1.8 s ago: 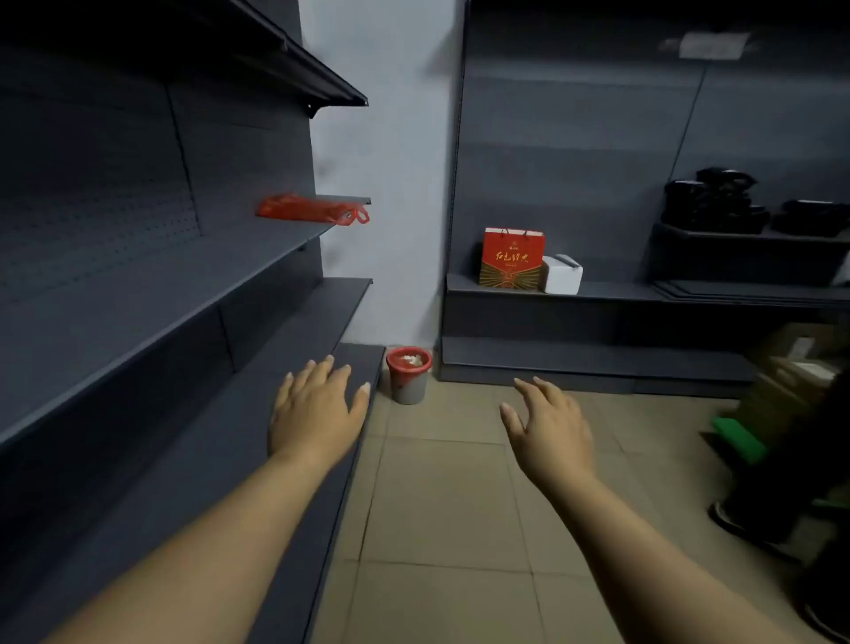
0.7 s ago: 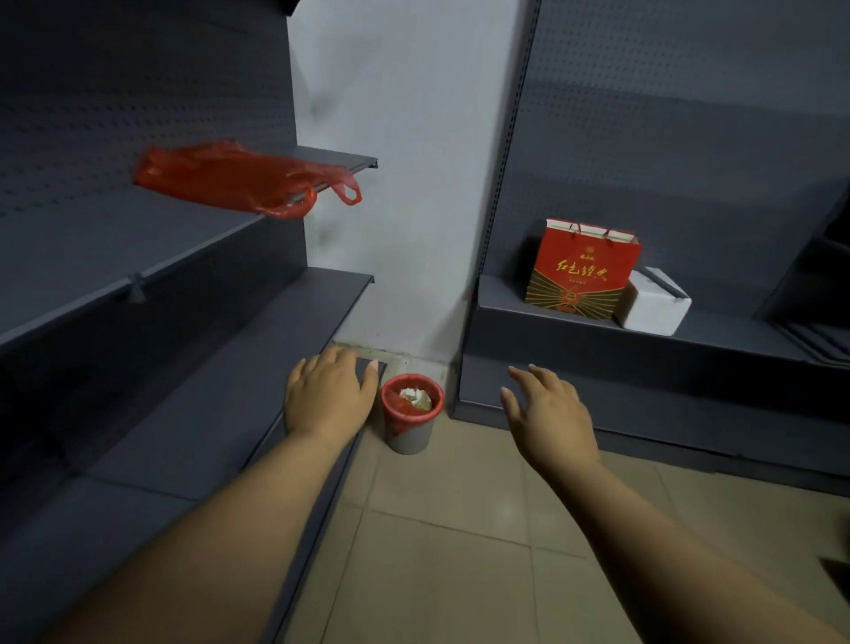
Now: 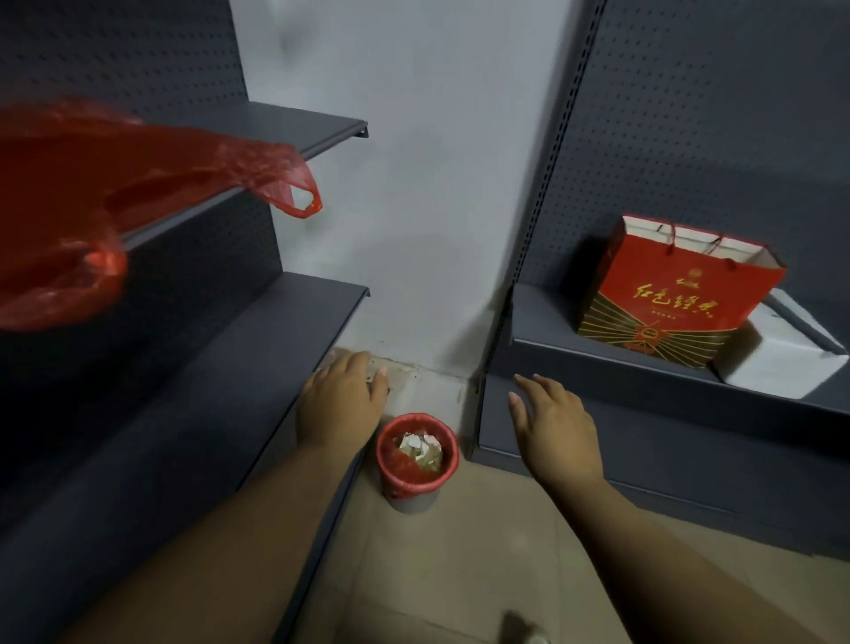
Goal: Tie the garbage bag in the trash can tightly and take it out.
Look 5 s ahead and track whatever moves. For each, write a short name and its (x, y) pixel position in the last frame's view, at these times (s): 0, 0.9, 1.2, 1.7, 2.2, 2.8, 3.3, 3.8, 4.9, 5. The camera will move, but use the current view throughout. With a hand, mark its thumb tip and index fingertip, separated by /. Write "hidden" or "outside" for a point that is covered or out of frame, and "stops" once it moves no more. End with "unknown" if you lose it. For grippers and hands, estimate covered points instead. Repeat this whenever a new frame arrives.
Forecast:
left hand: (378, 371)/(367, 353) (389, 418)/(375, 424) (377, 454)/(370, 462) (373, 473)/(382, 477) (388, 485)/(398, 489) (399, 473)/(403, 477) (385, 449)/(391, 454) (379, 455)/(386, 454) (359, 438)/(357, 431) (364, 431)/(370, 426)
right hand: (512, 393)/(517, 372) (450, 396)/(447, 390) (443, 415)/(443, 410) (454, 431)/(446, 443) (456, 430)/(455, 440) (457, 436)/(457, 442) (447, 421)/(451, 431) (441, 421)/(441, 433) (442, 403)/(443, 408) (442, 408)/(443, 410)

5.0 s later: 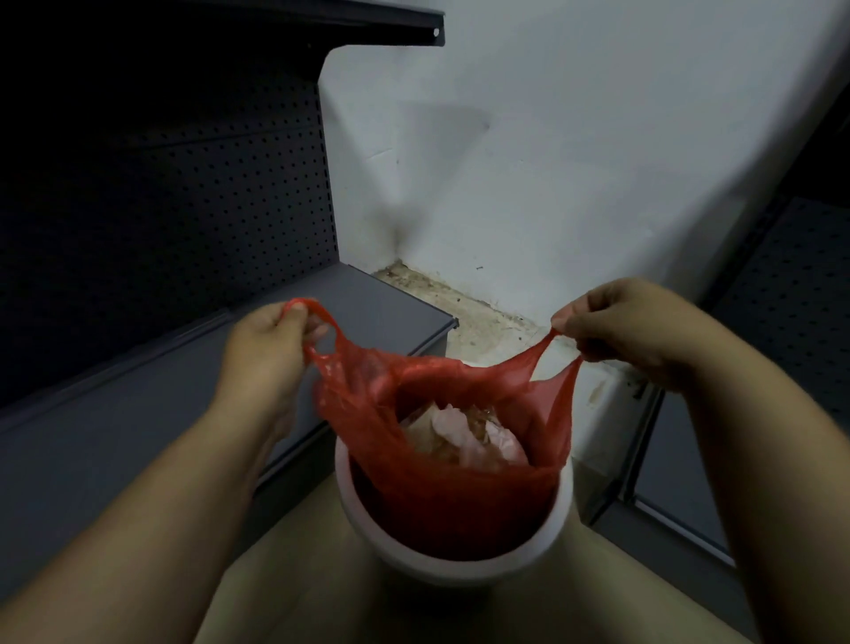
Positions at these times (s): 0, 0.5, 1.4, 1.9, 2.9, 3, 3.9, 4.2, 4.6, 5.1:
red garbage bag filled with trash: (449, 451) (479, 477) (483, 480) (472, 482) (458, 484) (457, 485) (469, 476) (469, 477) (459, 476) (457, 482)
left hand: (298, 307)/(324, 304) (524, 387)/(534, 373) (455, 320)/(528, 377) (493, 357)/(509, 383) (462, 377)/(466, 399) (459, 376)/(462, 397) (443, 381)/(414, 341) (431, 358)/(464, 392) (405, 376)/(415, 408) (384, 369)/(397, 400)
right hand: (553, 328)/(554, 338) (497, 311)/(502, 326) (477, 392)/(478, 380) (509, 356)/(520, 346) unknown

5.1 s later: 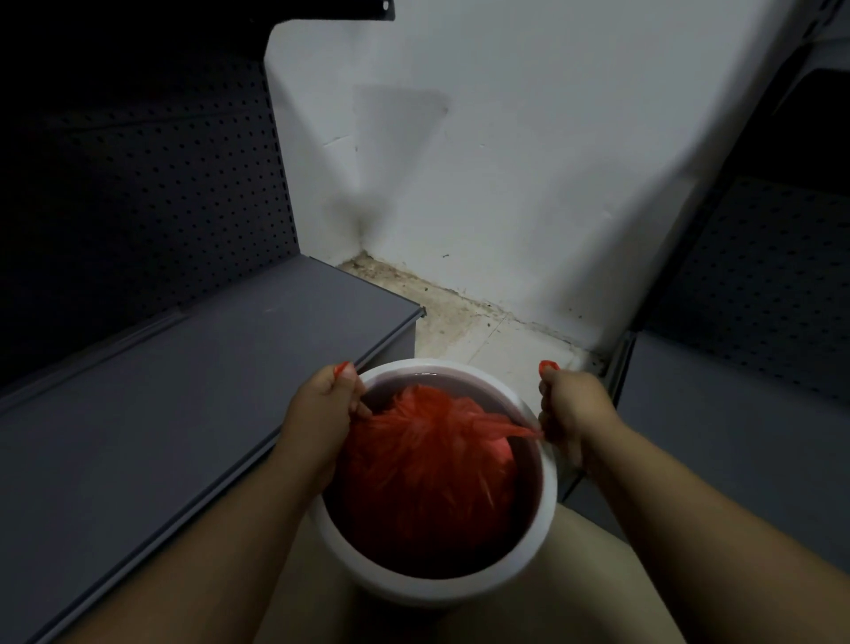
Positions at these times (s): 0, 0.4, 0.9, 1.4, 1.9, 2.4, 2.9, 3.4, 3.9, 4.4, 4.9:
red garbage bag filled with trash: (428, 471) (450, 486) (452, 488) (446, 484) (440, 492) (436, 496) (427, 503) (431, 496) (420, 493) (427, 453) (451, 417)
left hand: (346, 360)/(361, 391) (494, 418)/(509, 417) (475, 408)/(470, 392) (447, 406)/(470, 390) (440, 403)/(449, 404) (444, 416)/(446, 448) (437, 412)/(440, 435) (421, 411)/(418, 419) (400, 389)/(403, 399) (345, 408)/(344, 392) (346, 350)/(341, 355)
right hand: (539, 368)/(545, 387) (447, 329)/(448, 362) (447, 417)/(455, 403) (482, 360)/(481, 363) (433, 436)/(430, 442) (447, 430)/(452, 434) (431, 431)/(414, 419) (462, 464)/(477, 477) (445, 445)/(429, 438) (460, 407)/(456, 413) (495, 339)/(477, 335)

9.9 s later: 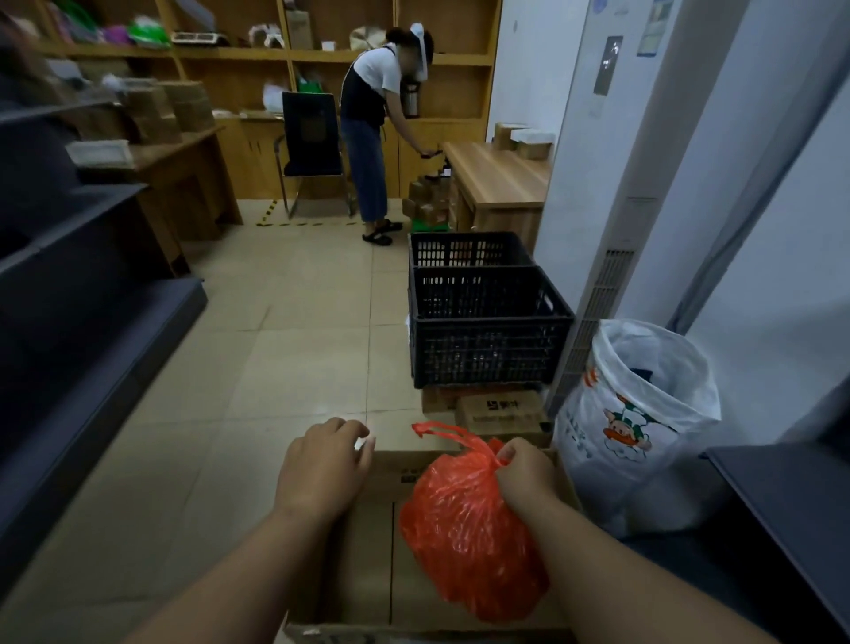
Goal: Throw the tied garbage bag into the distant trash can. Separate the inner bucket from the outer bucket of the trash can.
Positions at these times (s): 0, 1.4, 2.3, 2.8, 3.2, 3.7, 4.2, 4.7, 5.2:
left hand: (371, 430)/(368, 424) (817, 550)/(815, 545) unknown
right hand: (508, 463)/(497, 462) outside unknown

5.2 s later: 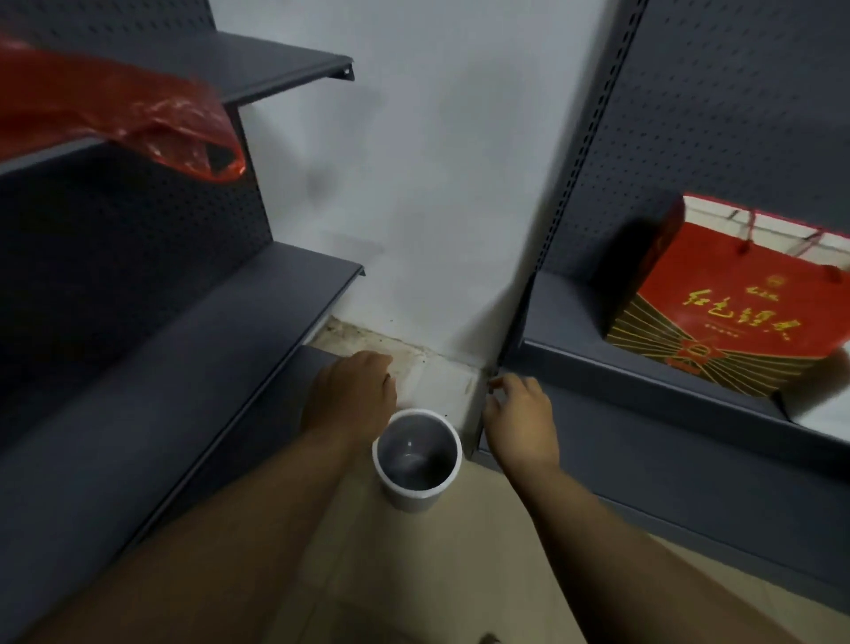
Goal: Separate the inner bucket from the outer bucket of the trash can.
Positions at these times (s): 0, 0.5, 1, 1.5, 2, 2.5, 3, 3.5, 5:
white plastic trash can rim ring: (417, 493) (417, 493) (417, 493) (420, 492) (416, 494) (412, 492) (409, 489) (409, 489) (491, 569)
left hand: (390, 371)/(389, 356) (404, 373)/(396, 365) (393, 436)/(389, 428) (387, 447)/(384, 432) (376, 452)/(375, 446) (371, 449)/(370, 443) (370, 447)/(368, 439) (369, 446)/(368, 440) (410, 437)/(409, 432)
right hand: (494, 393)/(492, 377) (475, 382)/(471, 376) (451, 434)/(452, 427) (454, 445)/(457, 441) (456, 448)/(456, 449) (453, 447)/(452, 450) (451, 445)/(450, 453) (451, 444)/(450, 450) (519, 486)/(523, 480)

